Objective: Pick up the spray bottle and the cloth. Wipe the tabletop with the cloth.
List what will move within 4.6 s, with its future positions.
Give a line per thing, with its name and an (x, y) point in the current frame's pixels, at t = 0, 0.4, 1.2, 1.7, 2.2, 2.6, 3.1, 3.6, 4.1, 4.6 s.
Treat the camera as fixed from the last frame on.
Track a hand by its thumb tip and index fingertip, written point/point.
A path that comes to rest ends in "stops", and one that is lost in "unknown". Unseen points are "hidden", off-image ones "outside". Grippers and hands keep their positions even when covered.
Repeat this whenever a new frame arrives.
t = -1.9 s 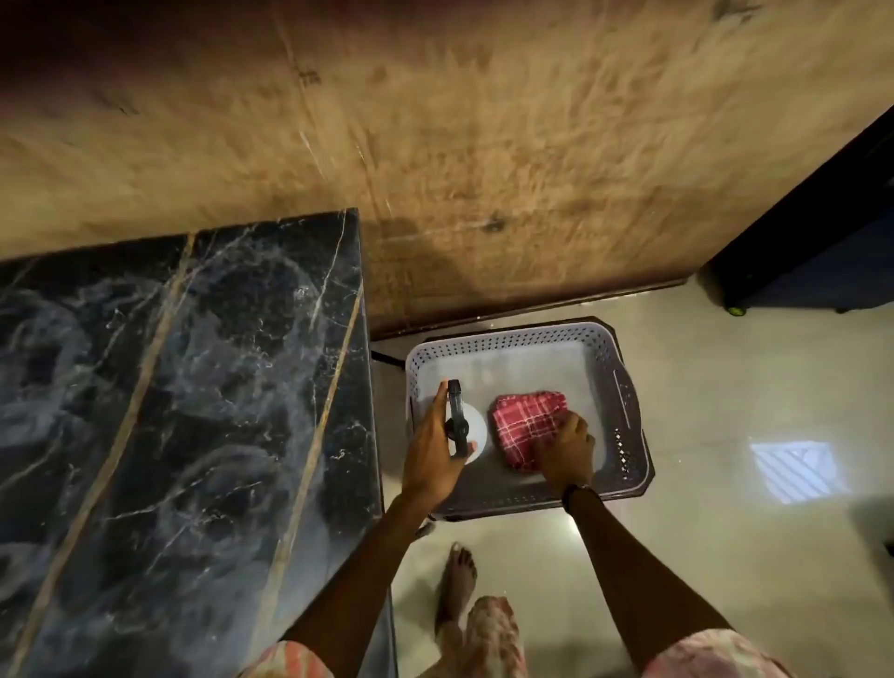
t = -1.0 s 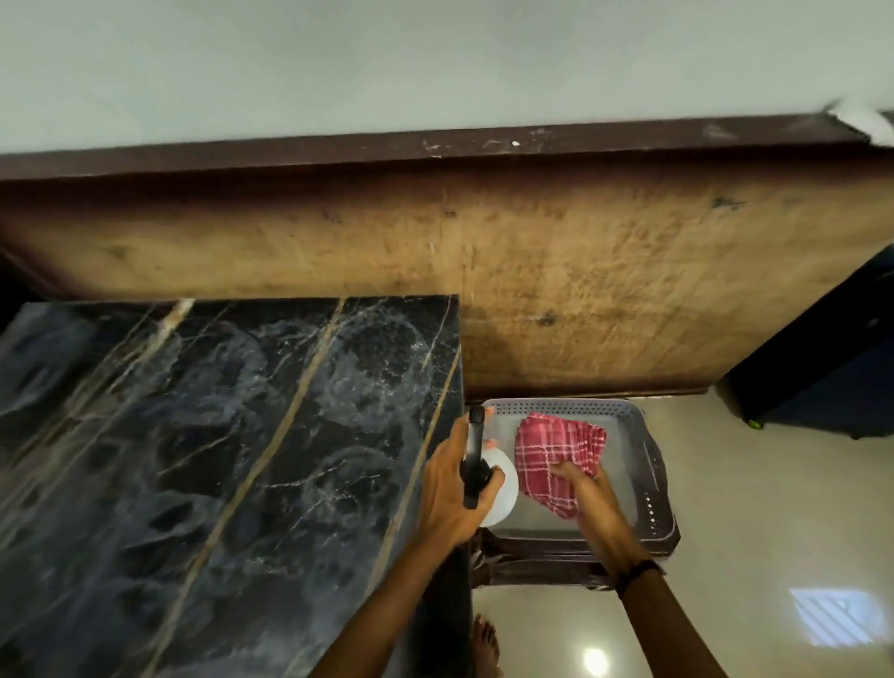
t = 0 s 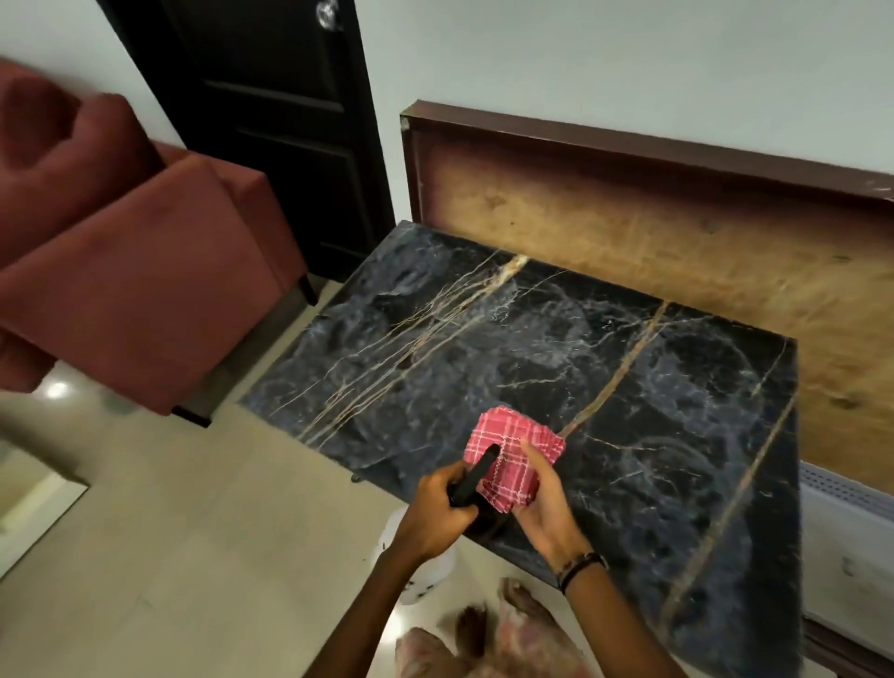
white spray bottle with black nozzle: (430, 534) (391, 520) (319, 446) (288, 424) (216, 390) (188, 381) (180, 373) (177, 369) (183, 360) (216, 353)
red checkered cloth: (511, 454) (476, 438) (396, 377) (356, 368) (313, 349) (306, 343) (301, 393) (292, 370) (323, 343) (335, 368)
left hand: (473, 510)/(479, 495) (449, 475)/(446, 482) (376, 405)/(372, 406) (348, 387)/(351, 385) (277, 357)/(278, 363) (233, 351)/(235, 344) (218, 338)/(219, 333) (219, 338)/(217, 326) (225, 333)/(223, 318) (255, 322)/(257, 322)
right hand: (518, 445)/(499, 443) (508, 415)/(477, 417) (424, 353)/(398, 360) (383, 345)/(355, 355) (344, 329)/(324, 331) (297, 339)/(311, 339) (268, 414)/(297, 383) (257, 395)/(275, 373) (292, 362)/(312, 342) (312, 396)/(320, 367)

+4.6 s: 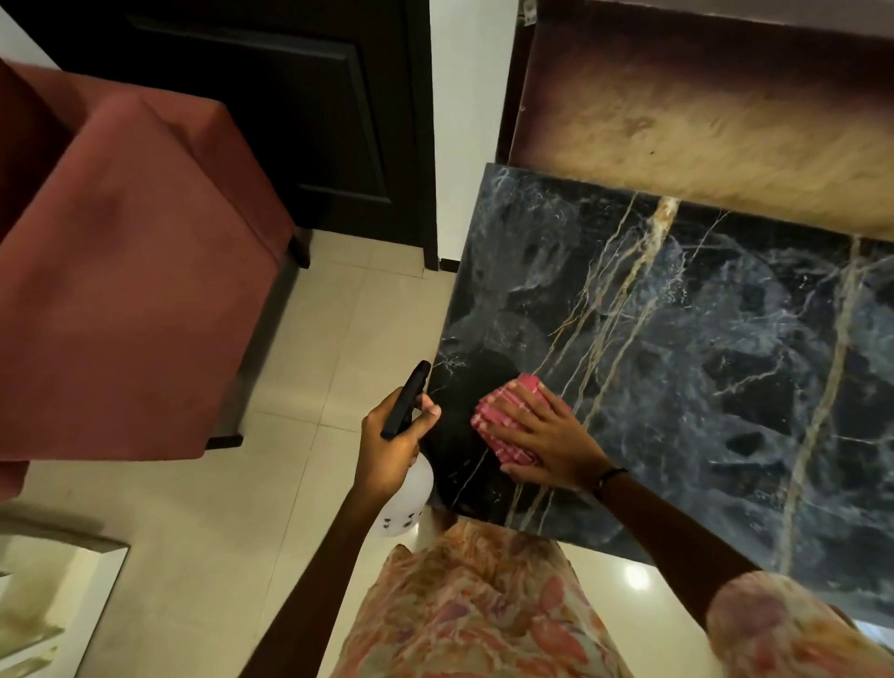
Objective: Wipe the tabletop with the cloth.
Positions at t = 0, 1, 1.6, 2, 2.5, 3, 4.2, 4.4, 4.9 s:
white spray bottle with black nozzle: (401, 472) (441, 395) (464, 354) (475, 320) (489, 293) (499, 284) (543, 285) (556, 283) (585, 288)
red checkered cloth: (513, 418) (478, 298) (489, 254) (515, 270) (513, 247) (500, 217) (578, 205) (624, 228) (642, 235)
left hand: (433, 409)/(431, 405) (452, 342)/(450, 337) (474, 305)/(473, 300) (486, 271)/(482, 271) (504, 244)/(501, 245) (519, 236)/(520, 233) (570, 244)/(576, 242) (581, 242)/(590, 237) (615, 250)/(623, 247)
right hand: (502, 465)/(486, 418) (447, 331)/(448, 294) (463, 284)/(460, 252) (504, 303)/(493, 270) (498, 281)/(486, 247) (484, 249)/(472, 222) (548, 227)/(548, 197) (600, 253)/(597, 222) (618, 260)/(616, 229)

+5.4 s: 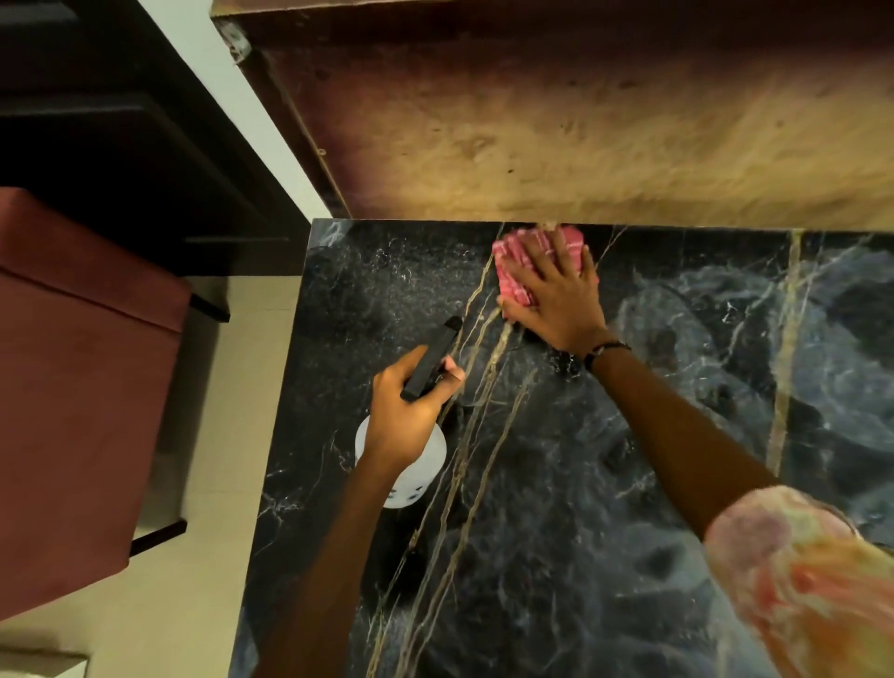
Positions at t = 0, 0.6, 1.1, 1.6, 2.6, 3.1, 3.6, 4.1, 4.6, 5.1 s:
white spray bottle with black nozzle: (408, 438) (409, 492) (390, 549) (364, 580) outside outside outside outside outside outside
red checkered cloth: (538, 264) (540, 336) (523, 337) (515, 350) (445, 524) (418, 547) (421, 554) (459, 586) outside (439, 653)
left hand: (455, 369)/(458, 372) (454, 418)/(458, 418) (439, 470)/(442, 472) (412, 498)/(416, 495) (347, 603)/(346, 614) (339, 668)/outside outside outside outside outside
right hand: (500, 300)/(509, 253) (499, 372)/(506, 320) (472, 367)/(486, 318) (462, 381)/(477, 332) (425, 580)/(412, 515) (385, 603)/(378, 536) (371, 601)/(380, 531) (412, 637)/(422, 559) outside outside/(400, 637)

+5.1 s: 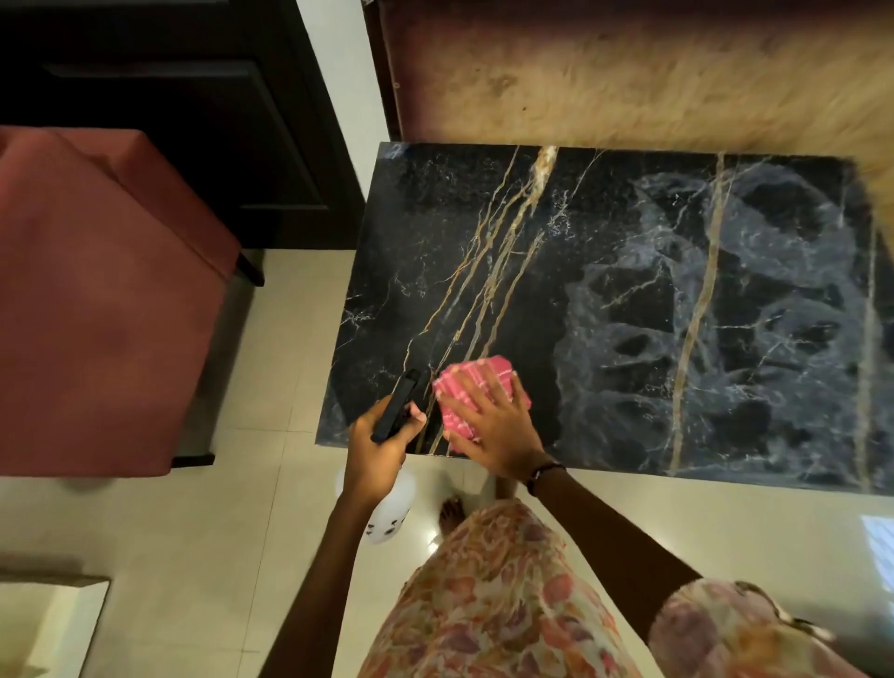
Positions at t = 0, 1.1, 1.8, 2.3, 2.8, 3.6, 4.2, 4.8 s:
white spray bottle with black nozzle: (383, 477) (500, 420) (539, 402) (549, 384) (541, 359) (530, 289) (562, 256) (599, 219)
red checkered cloth: (478, 396) (595, 382) (630, 358) (656, 348) (640, 340) (632, 251) (666, 212) (676, 180)
left hand: (420, 412)/(420, 415) (533, 369)/(536, 366) (569, 354)/(575, 351) (576, 338)/(583, 335) (572, 315)/(576, 309) (564, 257)/(568, 251) (594, 224)/(599, 219) (627, 187)/(633, 180)
right hand: (449, 433)/(448, 392) (578, 421)/(567, 385) (604, 384)/(600, 347) (639, 381)/(626, 348) (631, 376)/(611, 343) (603, 268)/(606, 243) (637, 222)/(642, 201) (649, 189)/(650, 175)

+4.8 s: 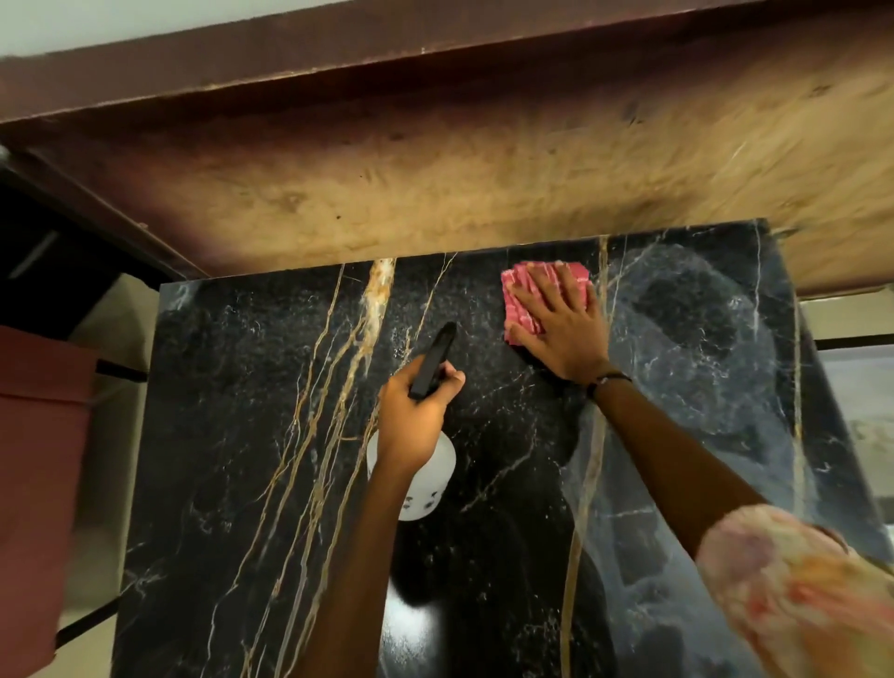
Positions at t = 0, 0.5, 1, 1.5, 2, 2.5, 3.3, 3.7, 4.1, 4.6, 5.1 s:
white spray bottle with black nozzle: (416, 446) (431, 408) (441, 405) (491, 390) (529, 399) (554, 391) (580, 397) (587, 412) (578, 455) (565, 497) (559, 532)
red checkered cloth: (546, 299) (536, 289) (484, 311) (541, 268) (610, 244) (679, 242) (709, 301) (771, 290) (785, 375) (692, 405) (608, 398)
left hand: (456, 375)/(458, 376) (471, 343)/(472, 344) (480, 343)/(482, 344) (534, 327)/(534, 331) (574, 339)/(577, 342) (598, 332)/(603, 335) (629, 340)/(629, 345) (630, 354)/(638, 357) (614, 391)/(626, 392) (596, 425)/(607, 429) (591, 455)/(599, 460)
right hand: (510, 321)/(516, 286) (509, 317)/(509, 279) (472, 352)/(462, 314) (516, 301)/(515, 262) (570, 269)/(574, 232) (640, 261)/(648, 219) (678, 326)/(675, 287) (721, 309)/(732, 271) (748, 400)/(745, 353) (666, 446)/(656, 391) (587, 440)/(576, 390)

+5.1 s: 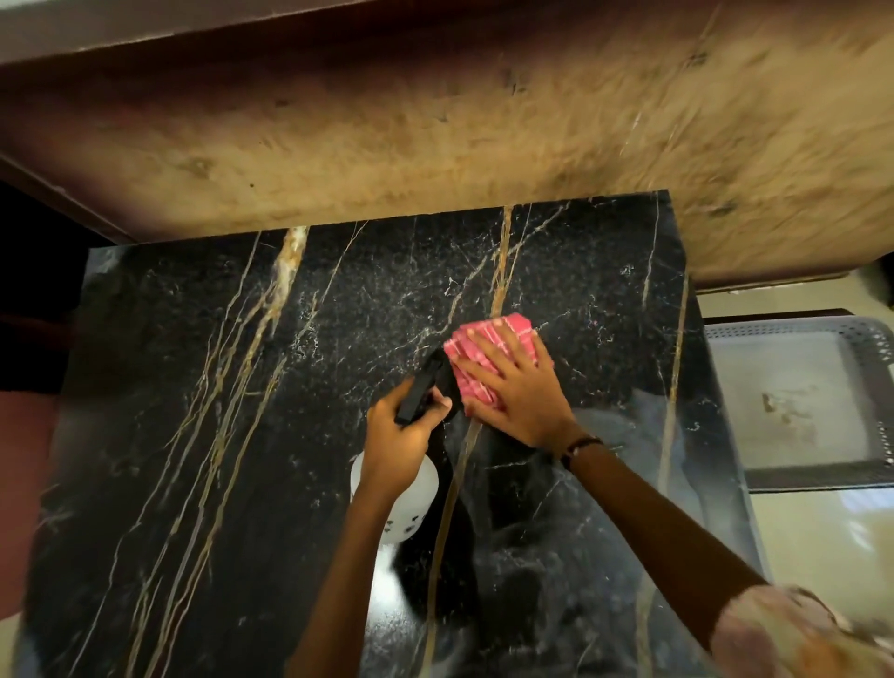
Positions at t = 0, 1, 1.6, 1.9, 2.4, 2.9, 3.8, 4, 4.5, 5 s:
white spray bottle with black nozzle: (401, 468) (343, 577) (359, 624) (393, 627) (483, 565) (532, 563) (559, 623) (560, 633) (566, 644) outside
red checkered cloth: (492, 358) (501, 385) (547, 423) (520, 469) (590, 394) (643, 372) (688, 499) (710, 413) (665, 435) (656, 488)
left hand: (443, 402)/(444, 405) (389, 490)/(387, 497) (411, 537)/(407, 550) (448, 539)/(445, 555) (524, 485)/(528, 492) (569, 478)/(576, 483) (598, 535)/(605, 543) (603, 543)/(605, 549) (607, 553)/(609, 560) (580, 586)/(584, 597)
right hand: (469, 396)/(465, 351) (459, 413)/(469, 369) (502, 448)/(515, 395) (498, 514)/(492, 460) (555, 429)/(556, 379) (600, 403)/(604, 355) (664, 552)/(648, 489) (679, 453)/(668, 396) (642, 477)/(628, 423) (621, 529)/(614, 468)

